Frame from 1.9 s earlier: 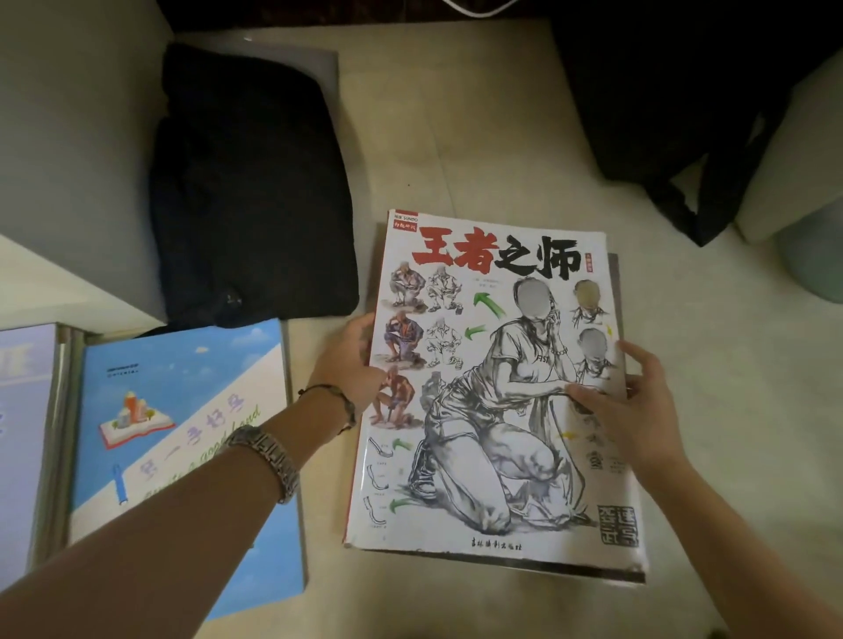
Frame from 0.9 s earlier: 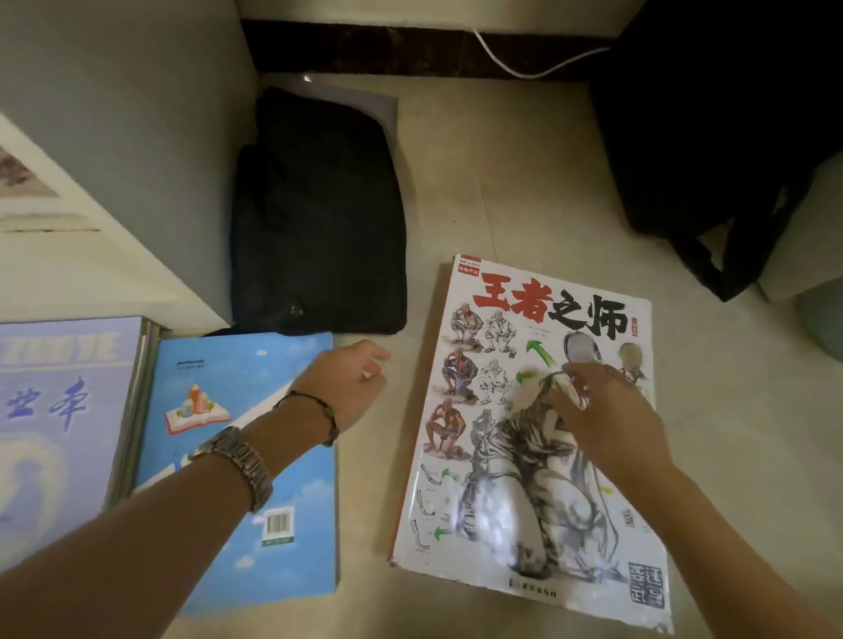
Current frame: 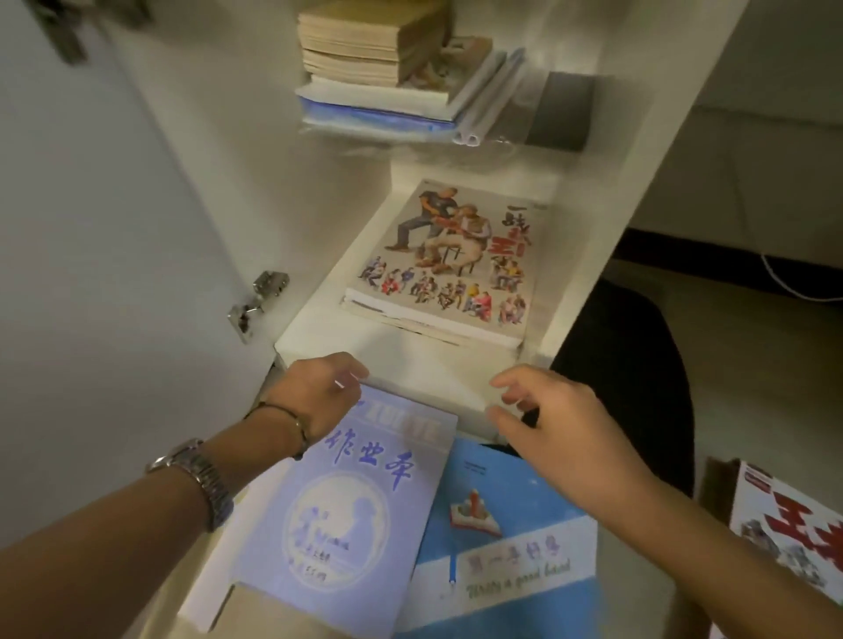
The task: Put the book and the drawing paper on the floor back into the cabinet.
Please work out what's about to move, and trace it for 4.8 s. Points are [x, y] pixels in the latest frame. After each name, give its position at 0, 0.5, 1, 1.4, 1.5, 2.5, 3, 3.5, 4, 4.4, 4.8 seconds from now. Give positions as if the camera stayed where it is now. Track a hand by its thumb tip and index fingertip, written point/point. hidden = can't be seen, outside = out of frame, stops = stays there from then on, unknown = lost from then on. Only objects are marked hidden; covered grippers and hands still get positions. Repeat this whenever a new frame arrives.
white book with colorful seated people cover: [454, 261] [454, 261] [444, 250] [444, 251] [445, 250] [435, 257] [400, 295] [397, 299] [398, 306] [390, 327] [396, 328]
left hand: [354, 381]/[368, 377] [332, 336]/[339, 330] [363, 298]/[348, 278] [368, 298]/[356, 278] [371, 299]/[356, 278] [363, 297]/[347, 278] [311, 346]/[296, 327] [322, 331]/[306, 310] [327, 336]/[309, 307] [309, 375]/[294, 343] [330, 350]/[313, 316]
right hand: [484, 404]/[485, 375] [432, 345]/[433, 331] [455, 335]/[456, 315] [461, 332]/[465, 310] [461, 332]/[465, 309] [462, 328]/[467, 307] [456, 333]/[467, 311] [447, 351]/[473, 325] [452, 364]/[483, 329] [446, 408]/[474, 369] [447, 372]/[460, 356]

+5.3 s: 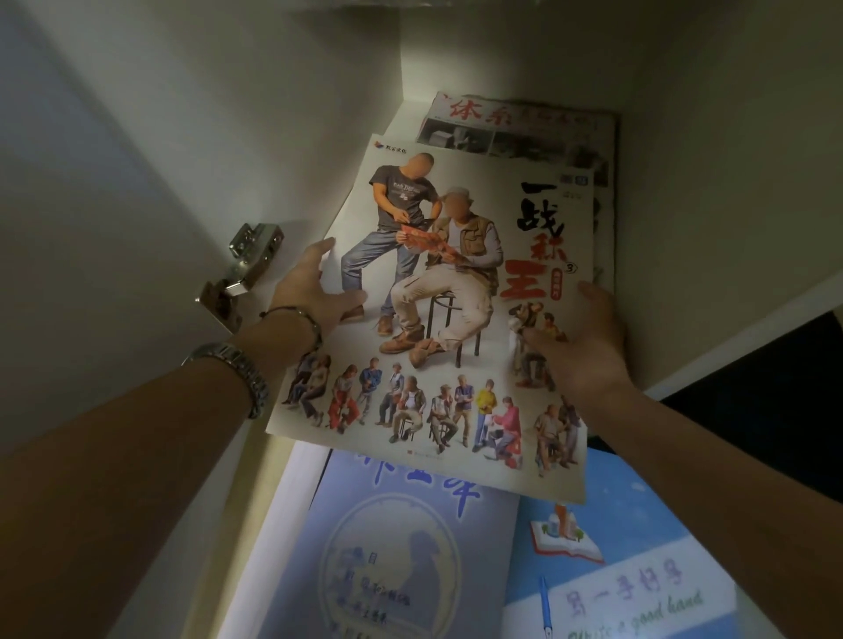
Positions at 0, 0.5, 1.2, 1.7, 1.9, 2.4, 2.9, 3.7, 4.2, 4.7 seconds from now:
white book with colorful seated people cover: [450, 300] [440, 338] [442, 347] [455, 481] [490, 611] hidden hidden outside outside outside
left hand: [366, 294]/[333, 238] [346, 325]/[322, 268] [361, 321]/[330, 257] [315, 419]/[278, 341] [318, 477]/[278, 379] outside/[282, 578] outside outside outside outside
right hand: [524, 324]/[572, 275] [515, 358]/[551, 318] [511, 332]/[574, 261] [510, 398]/[559, 296] [532, 456]/[581, 346] outside/[719, 490] outside outside outside outside

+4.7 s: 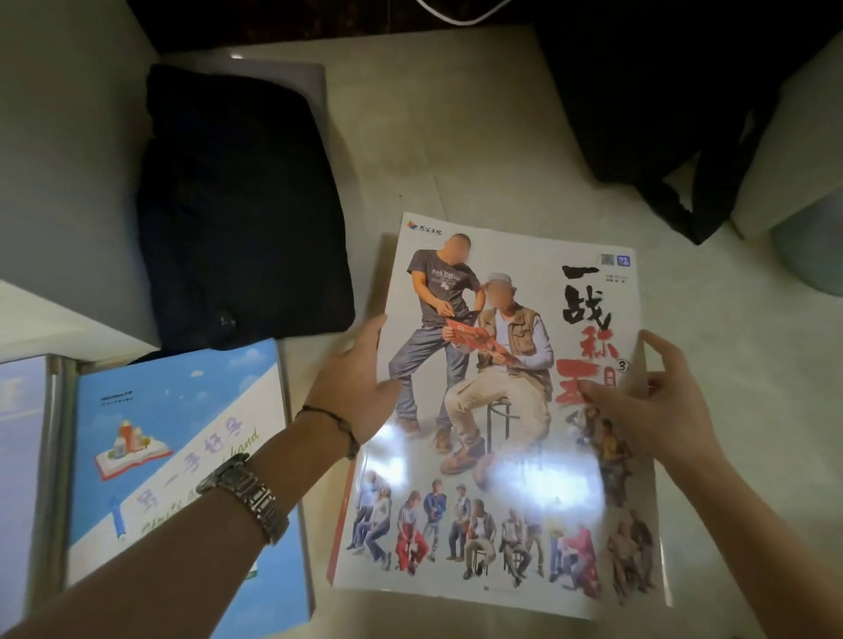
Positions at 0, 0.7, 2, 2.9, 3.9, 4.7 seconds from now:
white book with colorful seated people cover: [507, 406] [514, 418] [513, 386] [257, 423] hidden hidden
left hand: [399, 370]/[397, 313] [441, 428]/[404, 344] [446, 393]/[420, 325] outside outside outside
right hand: [577, 380]/[638, 334] [574, 421]/[637, 363] [551, 434]/[622, 367] outside outside outside

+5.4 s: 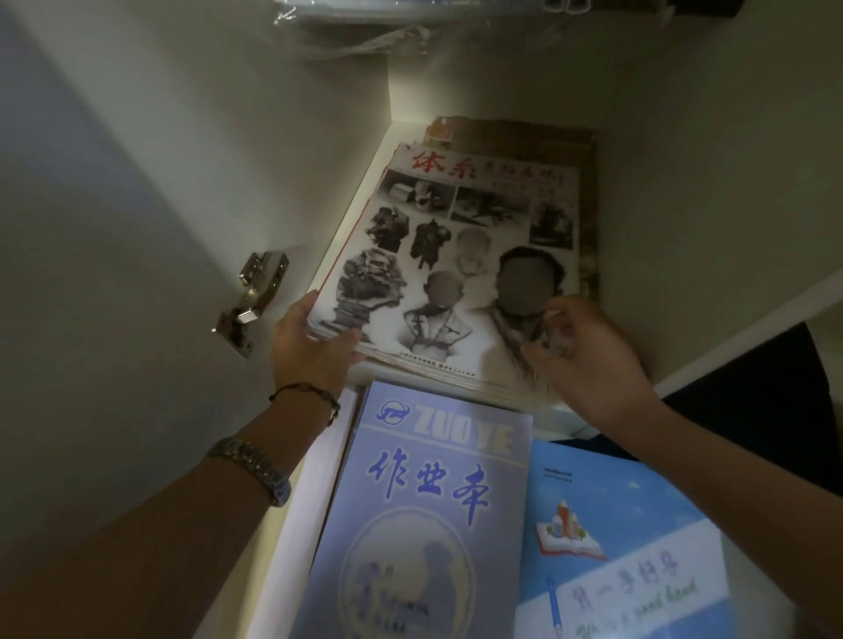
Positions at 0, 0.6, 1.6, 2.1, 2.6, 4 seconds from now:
book with gray bust drawings and red title: [461, 264] [453, 296] [444, 330] [444, 332] [439, 385] outside
left hand: [354, 334]/[326, 295] [366, 365]/[338, 333] [361, 364]/[329, 308] [358, 330]/[329, 275] [335, 395]/[317, 320] outside
right hand: [521, 340]/[532, 309] [521, 355]/[549, 310] [508, 373]/[548, 318] [535, 335]/[558, 288] [521, 359]/[541, 307] outside

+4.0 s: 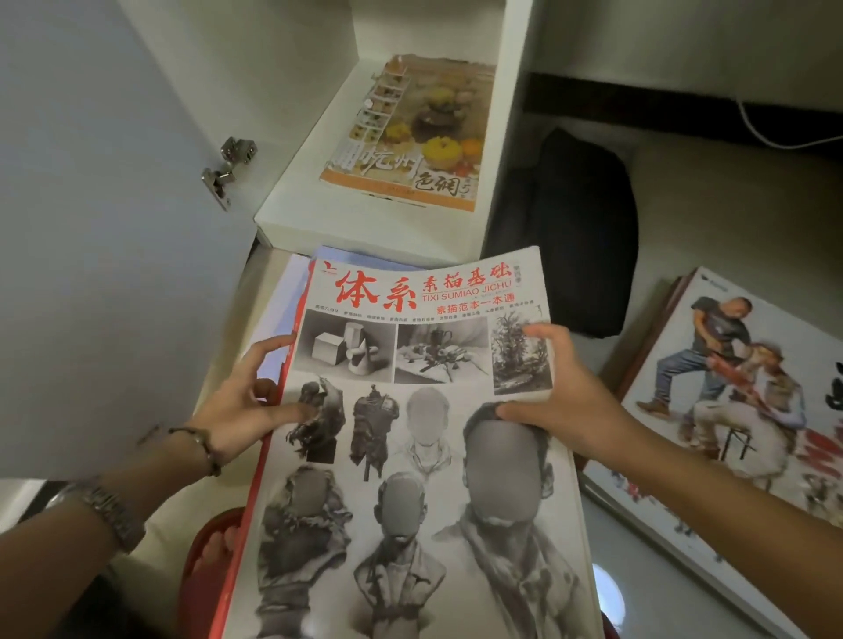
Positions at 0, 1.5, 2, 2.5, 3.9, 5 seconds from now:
book with gray bust drawings and red title: [419, 448] [768, 447] [771, 449] [776, 437] [595, 254] hidden
left hand: [317, 408]/[303, 337] [667, 386]/[673, 351] [642, 402]/[649, 364] [654, 398]/[657, 355] [326, 249]/[337, 241] [341, 178]/[329, 154]
right hand: [495, 408]/[518, 330] [842, 484]/outside [795, 515]/outside [798, 515]/outside [399, 244]/[395, 209] [410, 206]/[416, 190]

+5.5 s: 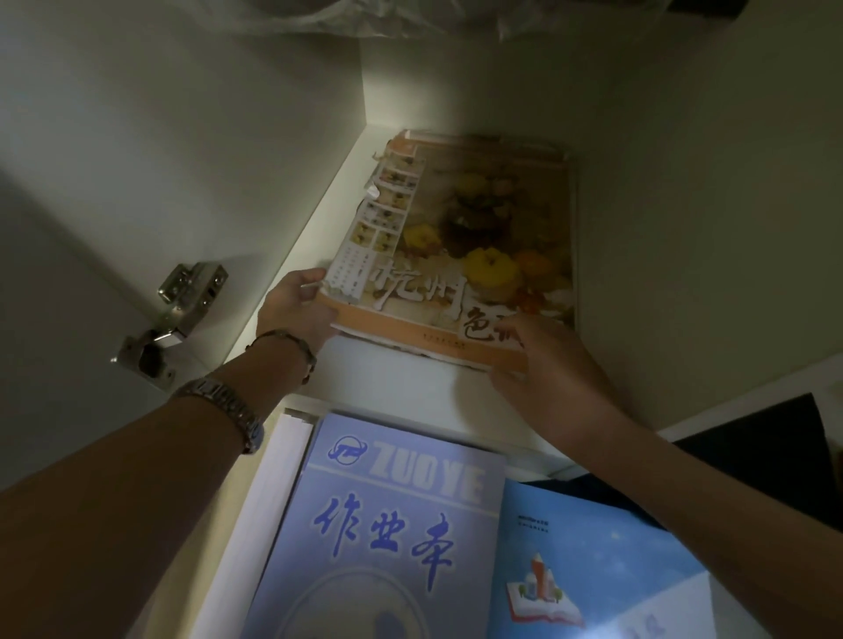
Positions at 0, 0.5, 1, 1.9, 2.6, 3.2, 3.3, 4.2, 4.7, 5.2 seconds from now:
worn orange book with flower painting cover: [461, 248] [425, 287] [427, 290] [399, 372] [391, 413] [390, 529] [387, 567] outside outside outside
left hand: [330, 311]/[330, 276] [301, 334]/[284, 325] [317, 330]/[303, 284] [327, 388]/[271, 355] [301, 418]/[261, 387] [280, 496]/[237, 472] [275, 538]/[219, 493] outside outside outside
right hand: [488, 359]/[490, 328] [487, 363]/[509, 325] [468, 346]/[518, 300] [484, 450]/[523, 387] [490, 408]/[516, 362] [516, 477]/[547, 417] [514, 511]/[550, 442] outside outside outside

